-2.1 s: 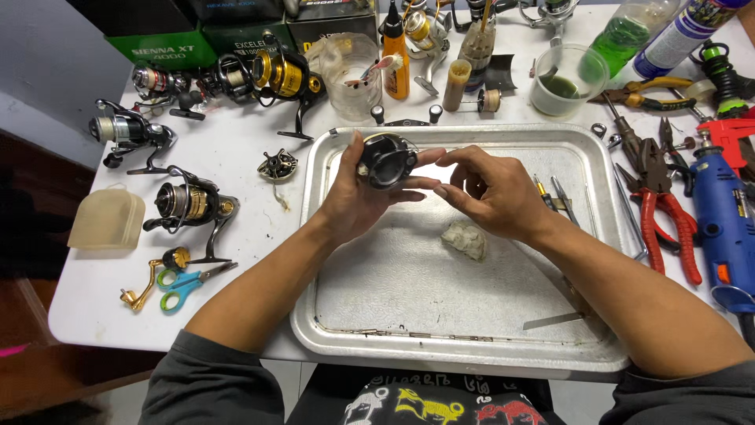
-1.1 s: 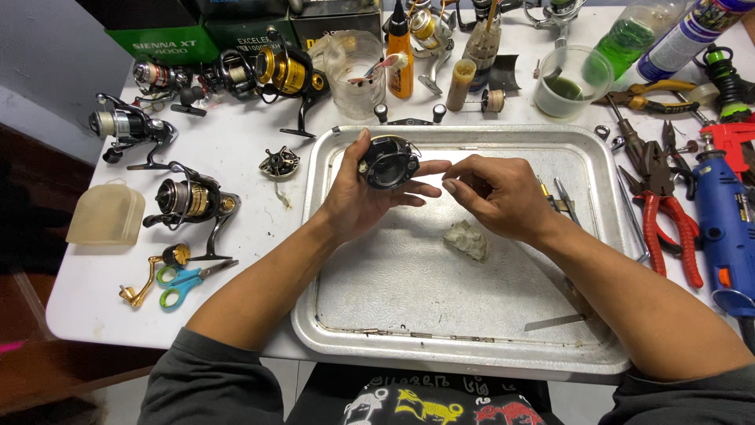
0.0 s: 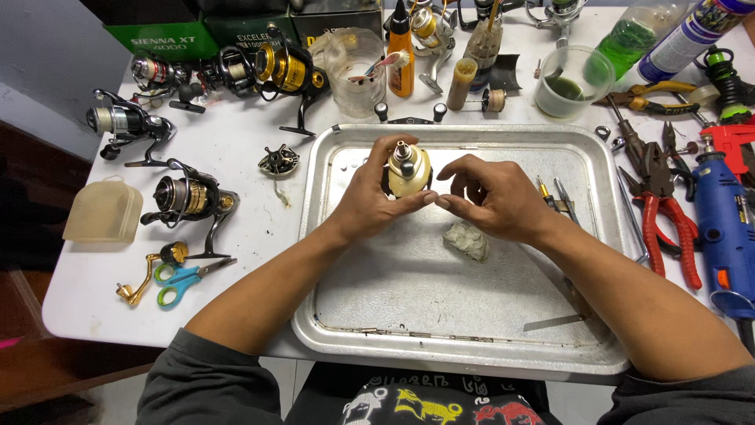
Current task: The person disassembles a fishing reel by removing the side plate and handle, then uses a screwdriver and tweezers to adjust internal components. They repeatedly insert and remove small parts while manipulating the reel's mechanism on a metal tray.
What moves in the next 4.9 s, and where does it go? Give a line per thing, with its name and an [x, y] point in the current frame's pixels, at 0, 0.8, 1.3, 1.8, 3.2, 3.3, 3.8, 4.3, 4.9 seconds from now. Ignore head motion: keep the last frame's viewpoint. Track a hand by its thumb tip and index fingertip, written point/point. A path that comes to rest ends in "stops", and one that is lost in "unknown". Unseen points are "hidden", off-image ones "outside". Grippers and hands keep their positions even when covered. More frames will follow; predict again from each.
black and cream fishing reel body: [406, 171] [422, 190] [420, 192] [421, 192] [414, 184] [411, 175] [418, 204] stops
left hand: [430, 200]/[412, 139] [433, 207]/[433, 156] [430, 202]/[429, 153] [432, 207]/[428, 155] [435, 206]/[427, 147] [428, 202]/[422, 142] [434, 228]/[442, 168] [435, 231]/[444, 171] [437, 234]/[443, 174]
right hand: [438, 195]/[442, 177] [429, 202]/[445, 204] [434, 197]/[446, 203] [430, 192]/[446, 206] [485, 141]/[474, 169] [498, 124]/[496, 144] [439, 202]/[438, 181] [441, 200]/[437, 184] [441, 204]/[439, 188]

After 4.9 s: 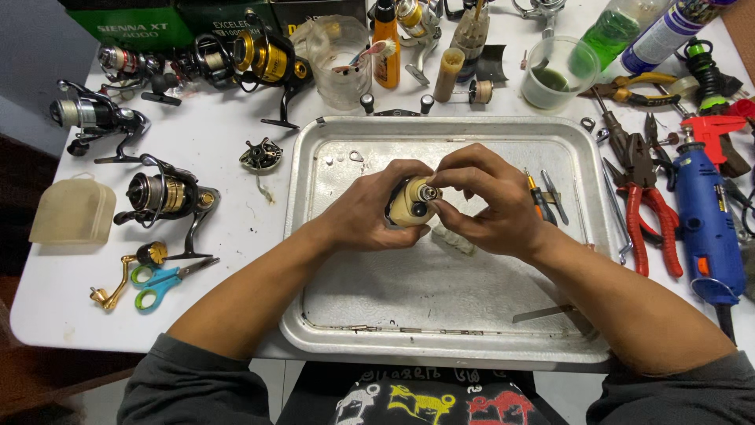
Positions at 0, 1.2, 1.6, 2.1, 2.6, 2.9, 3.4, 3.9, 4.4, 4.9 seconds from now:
black and cream fishing reel body: [412, 201] [413, 205] [418, 242] stops
metal tweezers: [554, 197] [554, 197] [554, 197] [554, 197] [554, 197] [554, 197] [554, 197] [554, 197] [551, 189] [561, 169]
small metal ring bearing: [429, 192] [445, 171] [443, 173] [430, 189] [422, 200] [421, 201] [419, 195] [402, 172] stops
left hand: [427, 229]/[432, 167] [432, 231]/[433, 182] [419, 265]/[436, 220] [421, 211]/[437, 193] [416, 206]/[431, 197] [418, 208]/[431, 193] [418, 203]/[432, 189] [399, 183]/[406, 170] stops
right hand: [431, 198]/[429, 182] [444, 178]/[446, 161] [441, 179]/[444, 161] [434, 195]/[430, 180] [429, 202]/[421, 188] [428, 203]/[421, 185] [428, 202]/[428, 177] [519, 150]/[520, 148] [550, 188]/[569, 188] [567, 179]/[570, 181]

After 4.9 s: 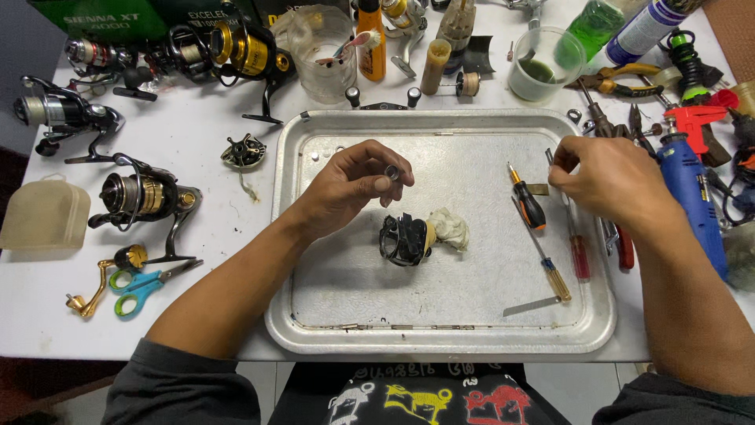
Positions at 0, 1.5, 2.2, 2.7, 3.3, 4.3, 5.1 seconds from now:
metal tweezers: [552, 163] [416, 196] [422, 201] [420, 199] [420, 199] [421, 197] [357, 144]
small metal ring bearing: [393, 174] [398, 193] [403, 204] [402, 204] [402, 203] [399, 198] [307, 113]
left hand: [387, 185]/[396, 172] [393, 205]/[407, 191] [397, 216]/[407, 203] [398, 215]/[408, 202] [397, 216]/[407, 202] [393, 209]/[404, 196] [307, 124]/[312, 115]
right hand: [557, 173]/[560, 175] [420, 202]/[416, 188] [429, 207]/[420, 194] [429, 205]/[420, 196] [427, 205]/[422, 195] [429, 201]/[424, 194] [374, 143]/[371, 144]

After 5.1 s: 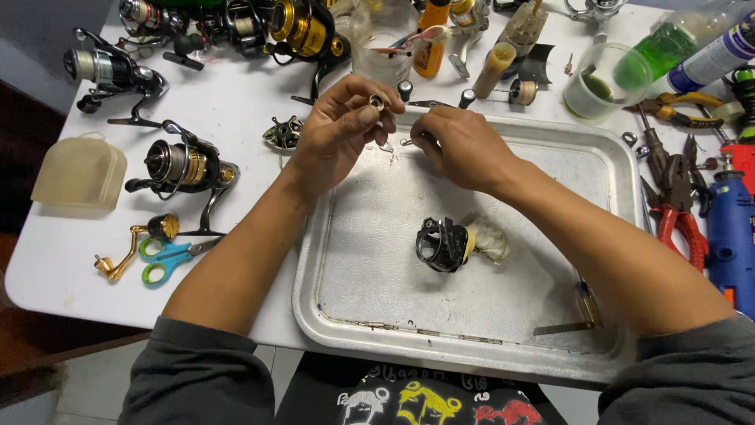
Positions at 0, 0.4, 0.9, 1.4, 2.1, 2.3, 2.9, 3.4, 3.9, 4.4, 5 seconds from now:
black and cream fishing reel body: [445, 244] [445, 244] [445, 244] [445, 244] [445, 244] [445, 244] [445, 244] [444, 248] [440, 205] [435, 188] [447, 218]
metal tweezers: [418, 141] [416, 146] [456, 147] [458, 145] [431, 146] [429, 120] [432, 123] [505, 163] [515, 167] [534, 181] [515, 207]
small metal ring bearing: [376, 103] [388, 113] [405, 140] [415, 160] [416, 157] [421, 136] [417, 150] stops
left hand: [374, 114]/[379, 105] [386, 119]/[394, 103] [401, 151]/[411, 142] [415, 170]/[414, 161] [417, 163]/[421, 162] [414, 133]/[417, 131] [368, 91]/[372, 89] [439, 280]/[476, 228] [449, 234]/[471, 185] [428, 207]/[455, 163] [460, 259]/[483, 186]
right hand: [422, 140]/[418, 141] [422, 149]/[421, 140] [451, 153]/[448, 133] [451, 155]/[446, 137] [425, 155]/[423, 144] [427, 131]/[427, 120] [430, 137]/[430, 122] [499, 173]/[494, 170] [508, 169]/[499, 168] [501, 191]/[499, 177] [487, 202]/[482, 193]

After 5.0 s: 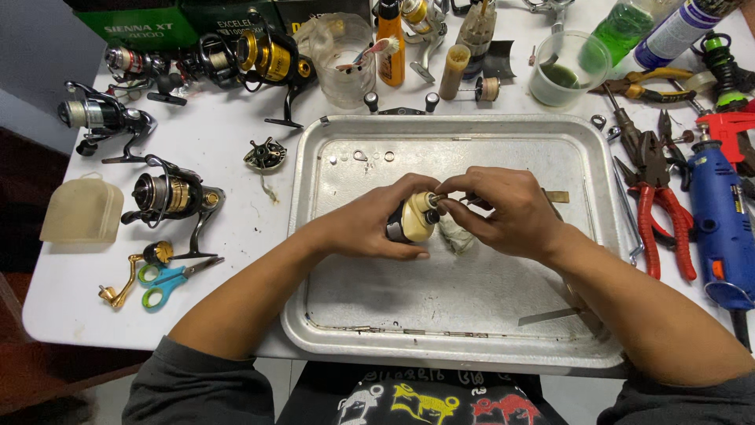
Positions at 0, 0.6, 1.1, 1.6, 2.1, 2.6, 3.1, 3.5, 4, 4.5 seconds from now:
thin metal washer: hidden hidden hidden hidden hidden hidden [441, 198] [450, 195] [455, 188] [440, 203]
left hand: [425, 255]/[442, 184] [431, 243]/[442, 180] [429, 237]/[443, 180] [429, 236]/[443, 178] [429, 235]/[442, 177] [429, 236]/[441, 178] [428, 235]/[439, 177] [425, 232]/[437, 177] [413, 259]/[432, 212] [428, 208]/[440, 192]
right hand: [443, 198]/[437, 190] [442, 204]/[438, 193] [445, 203]/[440, 191] [449, 201]/[444, 191] [446, 199]/[441, 188] [448, 202]/[440, 190] [447, 202]/[439, 191] [451, 198]/[445, 187] [455, 191]/[454, 178] [439, 209]/[437, 199]

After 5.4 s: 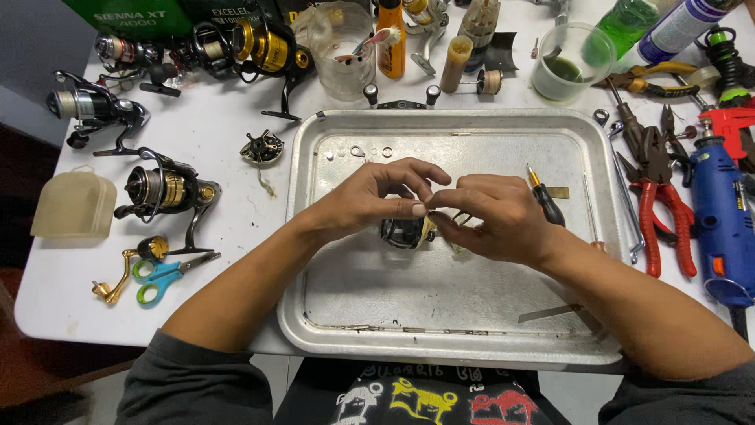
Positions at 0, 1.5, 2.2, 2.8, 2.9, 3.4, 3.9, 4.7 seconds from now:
metal tweezers: [462, 217] [467, 209] [469, 216] [468, 218] [468, 218] [472, 219] [471, 217] [462, 165]
thin metal washer: [427, 208] [436, 196] [437, 197] [438, 200] [437, 201] [436, 201] [434, 203] [428, 170]
left hand: [428, 213]/[434, 203] [429, 196]/[431, 193] [428, 194]/[431, 196] [428, 196]/[431, 198] [428, 196]/[431, 200] [427, 197]/[428, 201] [426, 197]/[424, 204] [368, 141]/[361, 113]
right hand: [434, 211]/[427, 201] [444, 196]/[442, 193] [449, 196]/[447, 201] [453, 198]/[447, 201] [452, 200]/[446, 203] [455, 199]/[447, 205] [449, 198]/[442, 204] [436, 172]/[439, 171]

